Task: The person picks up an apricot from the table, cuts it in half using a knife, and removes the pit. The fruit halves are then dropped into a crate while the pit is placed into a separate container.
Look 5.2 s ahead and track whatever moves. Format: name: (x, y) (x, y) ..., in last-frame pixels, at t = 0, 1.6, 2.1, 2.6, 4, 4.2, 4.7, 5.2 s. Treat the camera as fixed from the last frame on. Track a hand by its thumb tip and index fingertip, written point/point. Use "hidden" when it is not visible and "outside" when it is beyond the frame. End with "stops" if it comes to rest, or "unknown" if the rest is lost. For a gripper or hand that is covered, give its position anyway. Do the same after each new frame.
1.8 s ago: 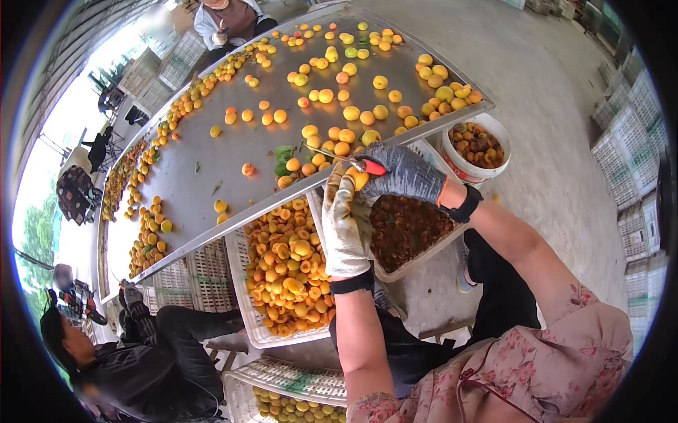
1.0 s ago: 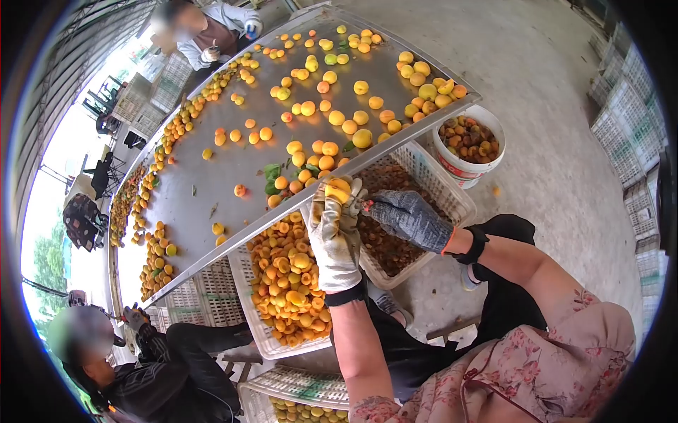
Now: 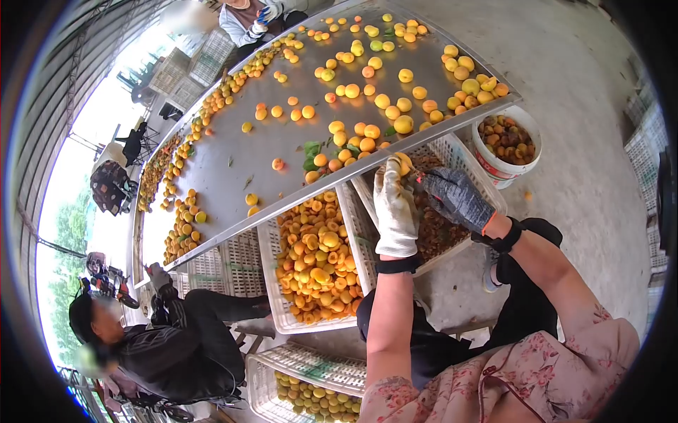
red-handled knife: (415, 176) (425, 143) (434, 122) (357, 155) (428, 123) (380, 120) (368, 125) (388, 146)
apricot: (400, 164) hidden (418, 181) (338, 207) hidden hidden hidden hidden
apricot: (372, 132) (372, 132) (372, 132) (372, 132) (372, 132) (372, 132) (371, 150) (370, 170)
left hand: (394, 164)/(396, 154) (422, 171)/(419, 166) (397, 172)/(424, 175) (380, 187)/(396, 172) (359, 180)/(373, 184) (315, 214)/(300, 212) (341, 189)/(341, 180) (352, 180)/(363, 163)
right hand: (422, 182)/(420, 188) (425, 157)/(424, 164) (431, 149)/(427, 143) (379, 153)/(369, 149) (421, 141)/(423, 143) (389, 130)/(390, 128) (372, 129)/(369, 123) (388, 174)/(386, 150)

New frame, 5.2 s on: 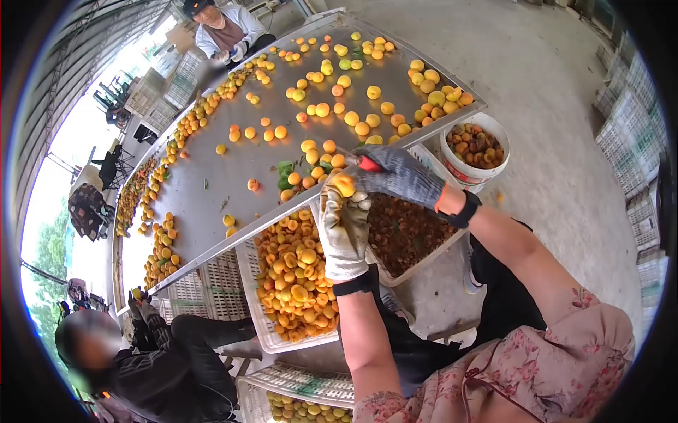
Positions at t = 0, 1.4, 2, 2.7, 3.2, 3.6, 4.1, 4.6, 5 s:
red-handled knife: (358, 160) (375, 190) (387, 182) (408, 143) (438, 109) (429, 115) (397, 149) (332, 142) (322, 142)
apricot: (342, 185) (356, 183) (340, 178) (387, 188) (397, 201) (400, 203) (356, 203) hidden hidden
left hand: (326, 194)/(336, 177) (341, 181)/(353, 171) (351, 182)/(343, 167) (384, 189)/(380, 170) (384, 182)/(407, 182) (394, 183)/(403, 183) (378, 188)/(374, 183) (285, 242)/(274, 233) (302, 215)/(300, 204)
right hand: (359, 186)/(356, 163) (381, 198)/(383, 196) (395, 191)/(391, 193) (414, 160)/(409, 171) (432, 127)/(419, 138) (423, 129)/(413, 134) (391, 163)/(387, 158) (345, 156)/(347, 148) (331, 158)/(325, 150)

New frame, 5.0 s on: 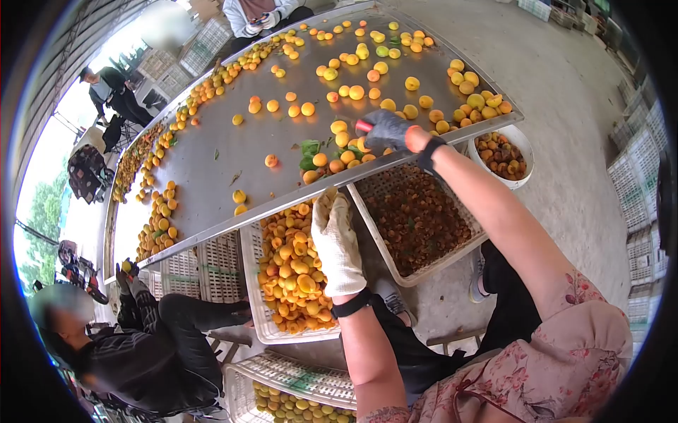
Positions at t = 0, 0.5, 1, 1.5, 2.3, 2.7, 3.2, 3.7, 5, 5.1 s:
red-handled knife: (360, 125) (402, 154) (412, 197) (408, 192) (414, 188) (446, 152) (460, 134) (500, 111) (397, 155) (369, 128)
apricot: (363, 144) (372, 184) (379, 189) (385, 183) (399, 176) (422, 175) (429, 177) (462, 190) (323, 242) hidden
left hand: (338, 201)/(335, 188) (354, 191)/(371, 176) (354, 186)/(375, 174) (367, 184)/(371, 170) (380, 176)/(402, 164) (420, 177)/(417, 171) (417, 177)/(425, 163) (446, 187)/(456, 174) (316, 245)/(304, 234) (298, 242)/(282, 234)
right hand: (369, 143)/(362, 134) (405, 182)/(401, 171) (427, 207)/(422, 209) (421, 206)/(415, 206) (422, 198)/(419, 196) (451, 173)/(440, 173) (468, 156)/(463, 170) (490, 127)/(476, 125) (389, 170)/(388, 168) (373, 148)/(375, 141)

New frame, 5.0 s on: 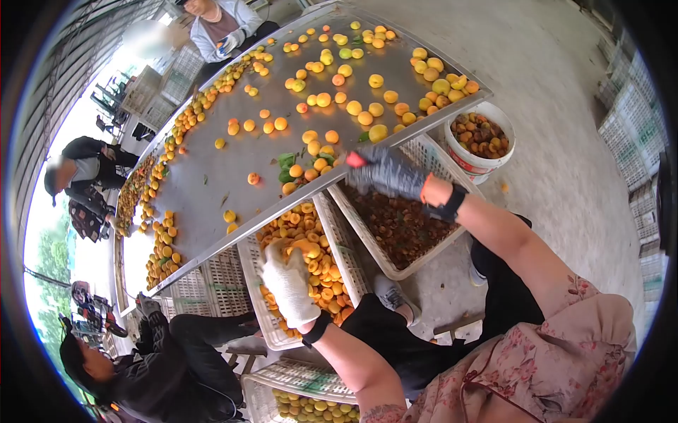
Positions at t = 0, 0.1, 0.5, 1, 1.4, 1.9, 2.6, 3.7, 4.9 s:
red-handled knife: (352, 159) (326, 136) (293, 172) (305, 161) (295, 161) (346, 168) (375, 186) (383, 181) (402, 136)
apricot: (310, 174) (310, 174) (309, 173) (308, 172) (301, 174) (317, 191) (351, 176) (361, 171) (383, 172)
left hand: (295, 252)/(283, 244) (280, 251)/(265, 246) (299, 228)/(288, 223) (292, 218)/(290, 210) (288, 216)/(287, 208) (309, 203)/(309, 181) (342, 184)/(344, 171) (360, 172)/(366, 165) (365, 172)/(374, 161)
right hand: (345, 174)/(346, 172) (333, 154)/(335, 147) (299, 176)/(302, 168) (314, 165)/(313, 161) (304, 173)/(302, 166) (355, 191)/(352, 172) (386, 199)/(376, 189) (390, 189)/(382, 186) (405, 159)/(400, 163)

